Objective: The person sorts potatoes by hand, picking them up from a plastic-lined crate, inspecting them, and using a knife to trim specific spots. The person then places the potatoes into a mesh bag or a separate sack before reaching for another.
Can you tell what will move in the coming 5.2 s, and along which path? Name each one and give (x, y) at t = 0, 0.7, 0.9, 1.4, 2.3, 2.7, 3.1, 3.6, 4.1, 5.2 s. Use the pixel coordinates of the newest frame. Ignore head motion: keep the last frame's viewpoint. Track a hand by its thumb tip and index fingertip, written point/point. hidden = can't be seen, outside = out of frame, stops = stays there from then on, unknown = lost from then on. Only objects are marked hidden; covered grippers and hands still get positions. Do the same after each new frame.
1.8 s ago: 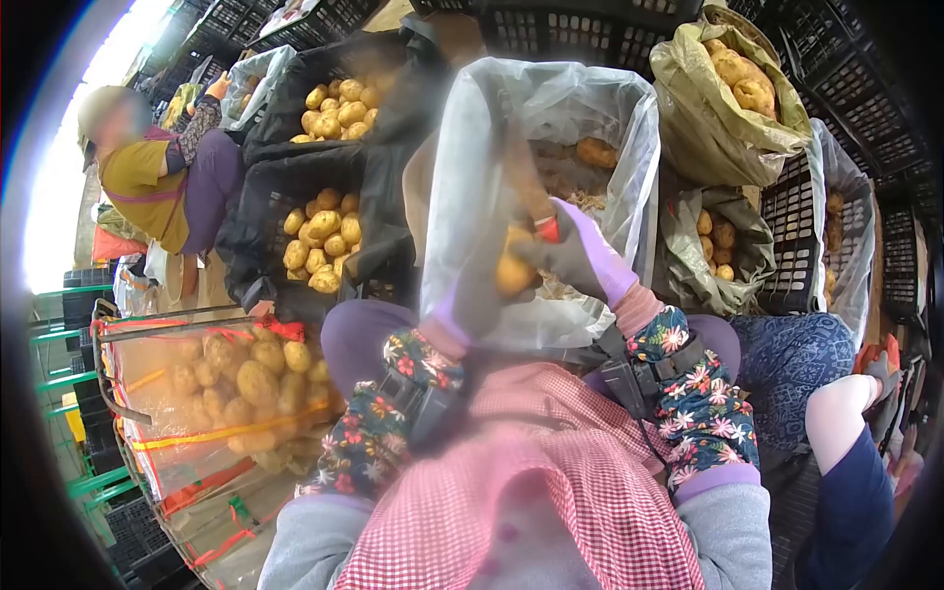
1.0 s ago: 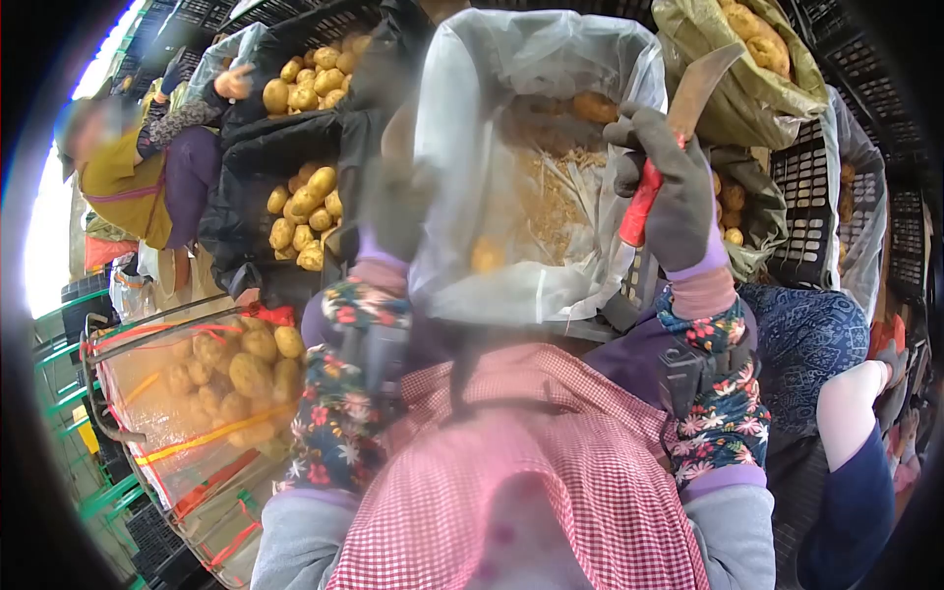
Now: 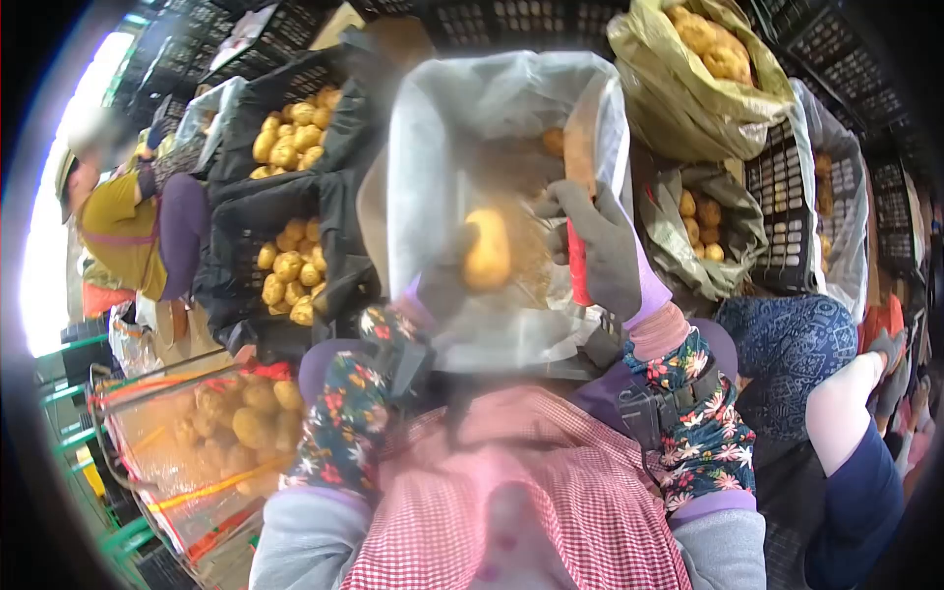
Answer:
red-handled knife: (578, 206) (499, 240) (520, 213) (529, 213) (548, 198) (518, 214) (536, 212) (495, 230) (491, 229) (485, 239)
oval yellow potato: (487, 248) (460, 294) (476, 301) (453, 282) (478, 268) (474, 275) (489, 277) (466, 288) (465, 274) (465, 288)
left hand: (474, 234)/(499, 227) (420, 262)/(482, 252) (429, 265)/(496, 256) (476, 279)/(490, 243) (455, 255)/(492, 233) (507, 307)/(473, 227) (501, 303)/(474, 237) (419, 258)/(481, 245) (469, 284)/(468, 232) (428, 261)/(485, 249)
right hand: (554, 199)/(544, 202) (470, 262)/(480, 223) (483, 241)/(490, 229) (488, 237)/(497, 193) (504, 209)/(504, 210) (487, 234)/(487, 210) (497, 224)/(498, 231) (508, 236)/(525, 239) (502, 239)/(521, 246) (516, 255)/(525, 248)

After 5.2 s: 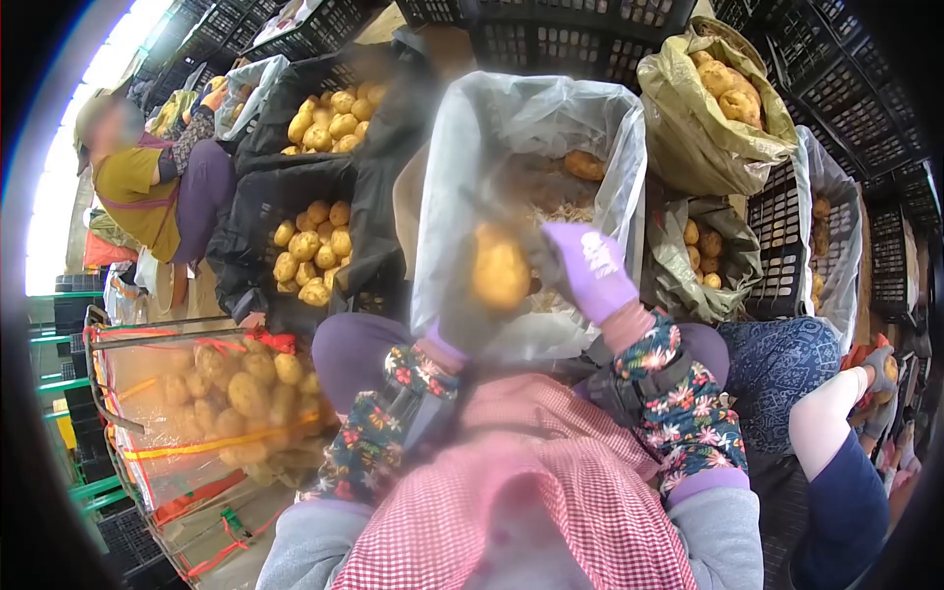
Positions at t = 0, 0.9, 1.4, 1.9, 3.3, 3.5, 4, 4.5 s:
red-handled knife: (516, 232) (510, 246) (512, 239) (524, 224) (544, 225) (530, 244) (569, 215) (595, 209)
oval yellow potato: (500, 265) (497, 273) (490, 269) (484, 265) (486, 254) (495, 243) (475, 228) (375, 211)
left hand: (467, 240)/(515, 240) (463, 245)/(506, 245) (460, 250)/(491, 241) (469, 252)/(497, 239) (481, 246)/(495, 232) (486, 249)/(499, 231) (489, 246)/(480, 203) (376, 200)/(363, 178)
right hand: (542, 249)/(550, 244) (529, 268)/(543, 260) (540, 256)/(544, 249) (543, 243)/(554, 233) (528, 249)/(540, 222) (516, 259)/(521, 208) (541, 217)/(535, 218) (569, 195)/(566, 199)

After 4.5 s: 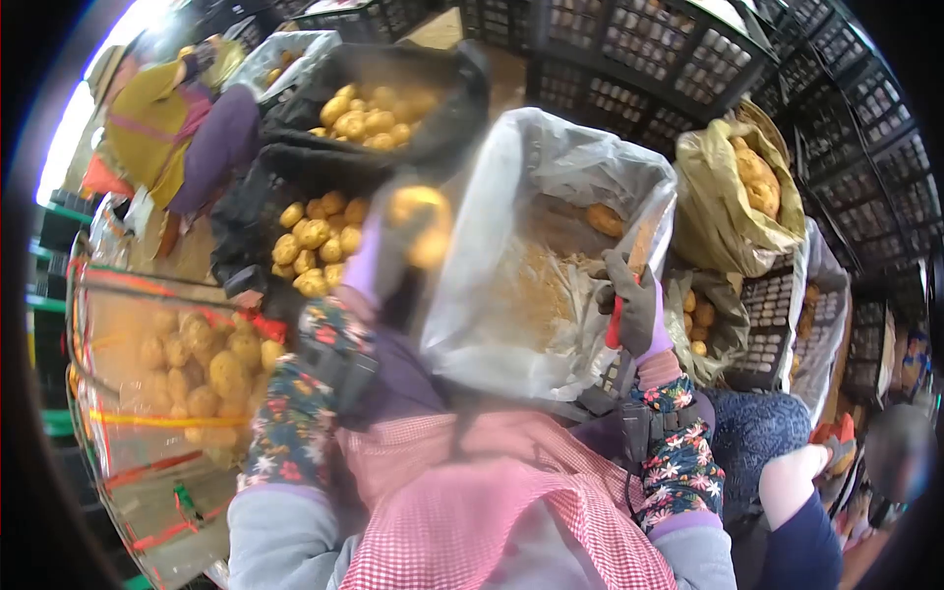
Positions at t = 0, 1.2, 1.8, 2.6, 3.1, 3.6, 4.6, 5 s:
red-handled knife: (631, 273) (740, 303) (663, 290) (591, 262) (607, 251) (562, 272) (545, 287) (544, 285)
oblong yellow-brown potato: (603, 221) hidden (581, 246) (560, 272) (556, 267) (554, 261) (543, 272) (543, 273)
left hand: (428, 214)/(415, 187) (613, 227)/(621, 214) (552, 211)/(580, 231) (555, 301)/(572, 267) (561, 324)/(555, 242) (544, 283)/(557, 249) (539, 266)/(552, 260) (545, 282)/(553, 261)
right hand: (614, 257)/(605, 258) (732, 309)/(713, 290) (658, 287)/(642, 283) (581, 263)/(587, 254) (609, 260)/(600, 272) (565, 290)/(576, 295) (558, 298)/(574, 300) (557, 300)/(571, 298)

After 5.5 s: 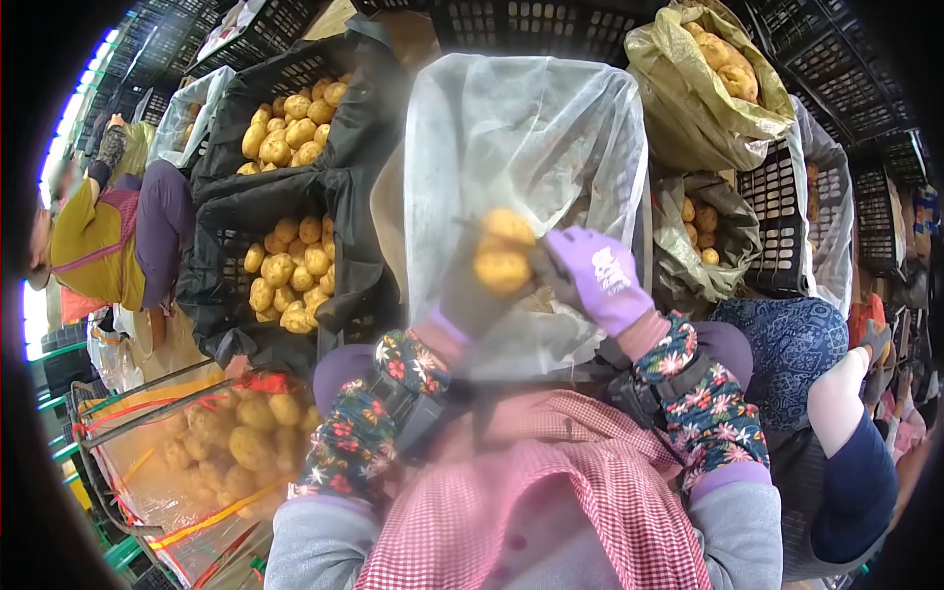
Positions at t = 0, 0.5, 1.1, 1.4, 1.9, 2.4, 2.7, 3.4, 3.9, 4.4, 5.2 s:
red-handled knife: (525, 245) (553, 219) (573, 218) (570, 194) (537, 233) (546, 230) (536, 236) (538, 254) (536, 242) stops
left hand: (534, 278)/(528, 234) (507, 237)/(525, 218) (498, 246)/(520, 210) (505, 233)/(517, 198) (521, 249)/(524, 208) (534, 269)/(532, 216) (547, 274)/(544, 215) (537, 278)/(536, 226) (538, 286)/(541, 235) (537, 287)/(523, 221) (490, 232)/(519, 222)
right hand: (546, 268)/(556, 256) (555, 242)/(571, 233) (550, 224)/(540, 231) (569, 211)/(569, 220) (560, 245)/(570, 235) (551, 252)/(571, 252) (557, 248)/(575, 247) (555, 262)/(574, 257) (552, 268)/(566, 264) (552, 271)/(567, 264) (551, 268)/(566, 256)

